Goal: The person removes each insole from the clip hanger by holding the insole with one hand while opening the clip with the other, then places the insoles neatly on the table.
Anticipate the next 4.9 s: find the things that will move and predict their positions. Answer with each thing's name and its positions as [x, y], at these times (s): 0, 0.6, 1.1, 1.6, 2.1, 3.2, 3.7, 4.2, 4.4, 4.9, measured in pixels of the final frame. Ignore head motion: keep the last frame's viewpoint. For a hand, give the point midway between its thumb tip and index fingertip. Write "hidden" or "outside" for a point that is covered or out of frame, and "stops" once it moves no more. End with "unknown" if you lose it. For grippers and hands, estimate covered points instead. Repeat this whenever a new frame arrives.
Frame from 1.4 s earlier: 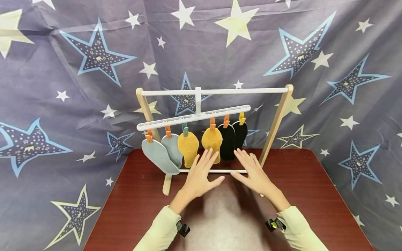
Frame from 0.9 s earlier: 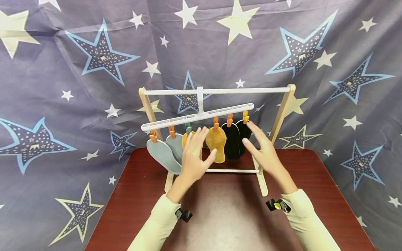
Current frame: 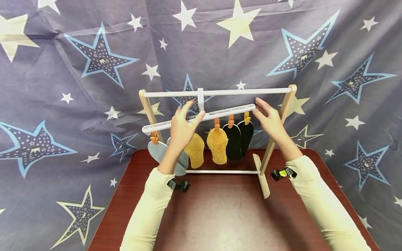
white clip hanger with colored clips: [200, 117] [199, 118] [205, 119] [209, 120] [208, 119] stops
black insole: [246, 137] [246, 137] [246, 137] [246, 137] [246, 137] [246, 137] [255, 150] [255, 152] stops
left hand: [194, 106] [196, 105] [202, 107] [206, 108] [205, 108] [209, 122] [243, 134] [248, 127] stops
right hand: [249, 105] [245, 112] [252, 115] [256, 116] [256, 116] [250, 141] [250, 149] [247, 155] [247, 157] [251, 158]

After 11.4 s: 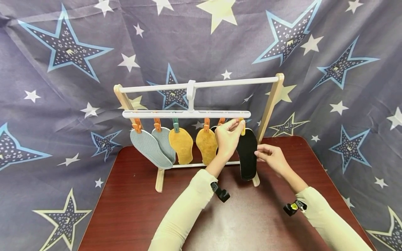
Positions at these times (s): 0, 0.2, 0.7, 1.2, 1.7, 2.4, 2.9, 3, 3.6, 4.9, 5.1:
black insole: [247, 154] [249, 154] [253, 152] [258, 149] [267, 146] [273, 144] [272, 152] [271, 154] [270, 161] [267, 172] [268, 174]
right hand: [249, 150] [250, 150] [254, 149] [259, 148] [267, 145] [273, 143] [272, 149] [270, 150] [269, 157] [269, 168] [269, 169]

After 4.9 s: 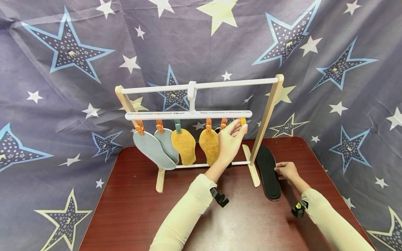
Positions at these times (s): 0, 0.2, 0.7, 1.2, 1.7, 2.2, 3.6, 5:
black insole: [268, 172] [268, 174] [269, 177] [268, 178] [269, 181] stops
left hand: [239, 122] [239, 122] [239, 122] [238, 122] [238, 122] [238, 122] [238, 122] [223, 118]

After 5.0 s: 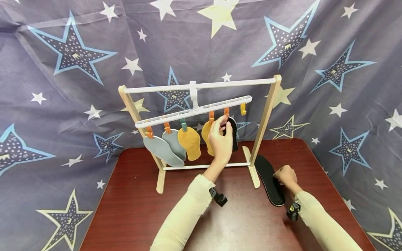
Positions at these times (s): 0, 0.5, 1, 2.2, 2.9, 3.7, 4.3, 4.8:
black insole: [234, 135] [234, 135] [234, 135] [234, 144] [234, 148] stops
right hand: [269, 175] [269, 176] [269, 172] [238, 143] [234, 148] stops

